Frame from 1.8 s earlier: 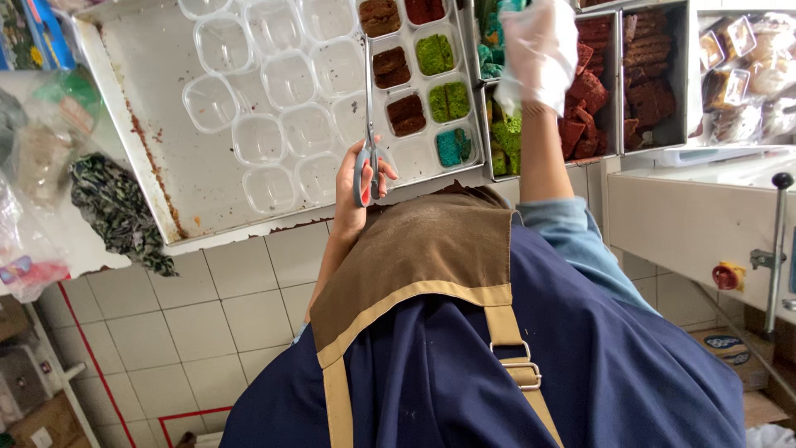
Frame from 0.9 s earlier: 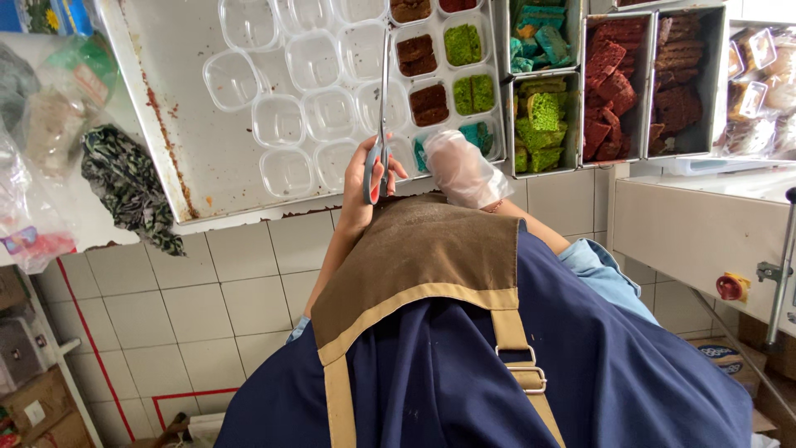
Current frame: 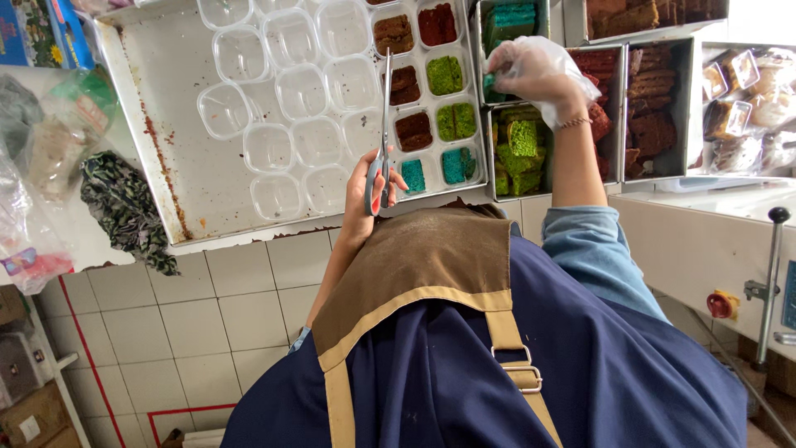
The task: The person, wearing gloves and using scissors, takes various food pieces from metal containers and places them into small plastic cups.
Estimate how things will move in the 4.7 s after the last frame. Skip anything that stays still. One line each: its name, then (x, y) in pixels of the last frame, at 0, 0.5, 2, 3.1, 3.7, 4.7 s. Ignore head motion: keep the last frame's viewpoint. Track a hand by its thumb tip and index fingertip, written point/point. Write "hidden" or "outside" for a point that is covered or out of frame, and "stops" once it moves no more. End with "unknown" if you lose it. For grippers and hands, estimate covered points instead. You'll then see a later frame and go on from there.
grey and red scissors: (383, 147) (398, 155) (399, 153) (398, 148) (454, 102) (483, 111)
large teal cake slice: hidden hidden hidden (560, 36) (560, 35) (535, 44)
left hand: (380, 176)/(390, 150) (403, 180)/(396, 152) (400, 180)/(395, 154) (402, 176)/(401, 149) (456, 142)/(445, 100) (476, 139)/(477, 114)
right hand: (496, 86)/(492, 73) (494, 92)/(498, 81) (516, 51)/(507, 52) (573, 29)/(567, 25) (561, 30)/(568, 13) (537, 58)/outside

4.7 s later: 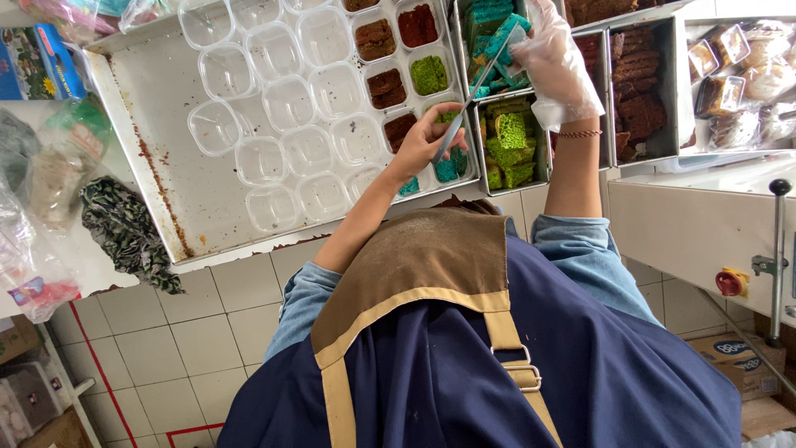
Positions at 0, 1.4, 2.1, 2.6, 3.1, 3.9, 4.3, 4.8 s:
grey and red scissors: (466, 105) (469, 116) (378, 114) (381, 131) (375, 135) (377, 133) (391, 133) (420, 142)
large teal cake slice: (511, 34) (536, 53) (477, 87) (447, 128) (412, 175) stops
left hand: (462, 133)/(461, 108) (462, 138)/(464, 120) (372, 143)/(386, 123) (371, 159)/(386, 132) (367, 166)/(382, 139) (369, 164)/(386, 138) (392, 163)/(399, 136) (432, 187)/(414, 138)
right hand: (515, 47)/outside (534, 51)/(549, 1) (481, 45)/(503, 41) (421, 158)/(425, 158) (438, 160)/(442, 162) (489, 25)/(492, 27) (504, 23)/(507, 12) (454, 68)/(462, 69)

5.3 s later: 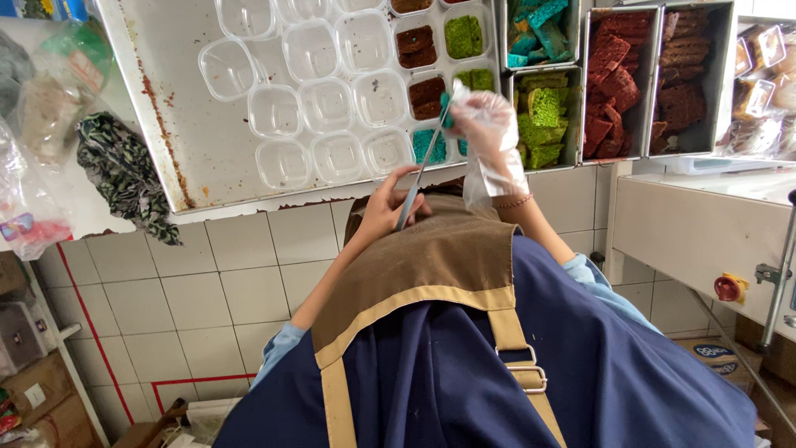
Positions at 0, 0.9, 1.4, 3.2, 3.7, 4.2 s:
grey and red scissors: (422, 168) (402, 184) (396, 178) (398, 163) (395, 136) (385, 119)
thin teal cake piece: (446, 109) (434, 131) hidden hidden hidden hidden
left hand: (422, 198)/(419, 167) (386, 203)/(410, 189) (376, 201)/(402, 181) (379, 191)/(407, 165) (389, 171)/(402, 136) (413, 157)/(387, 121)
right hand: (453, 105)/(455, 103) (449, 140)/(448, 143) (460, 134)/(458, 141) (464, 132)/(460, 123) (464, 89)/(469, 70) (458, 50)/(451, 52)

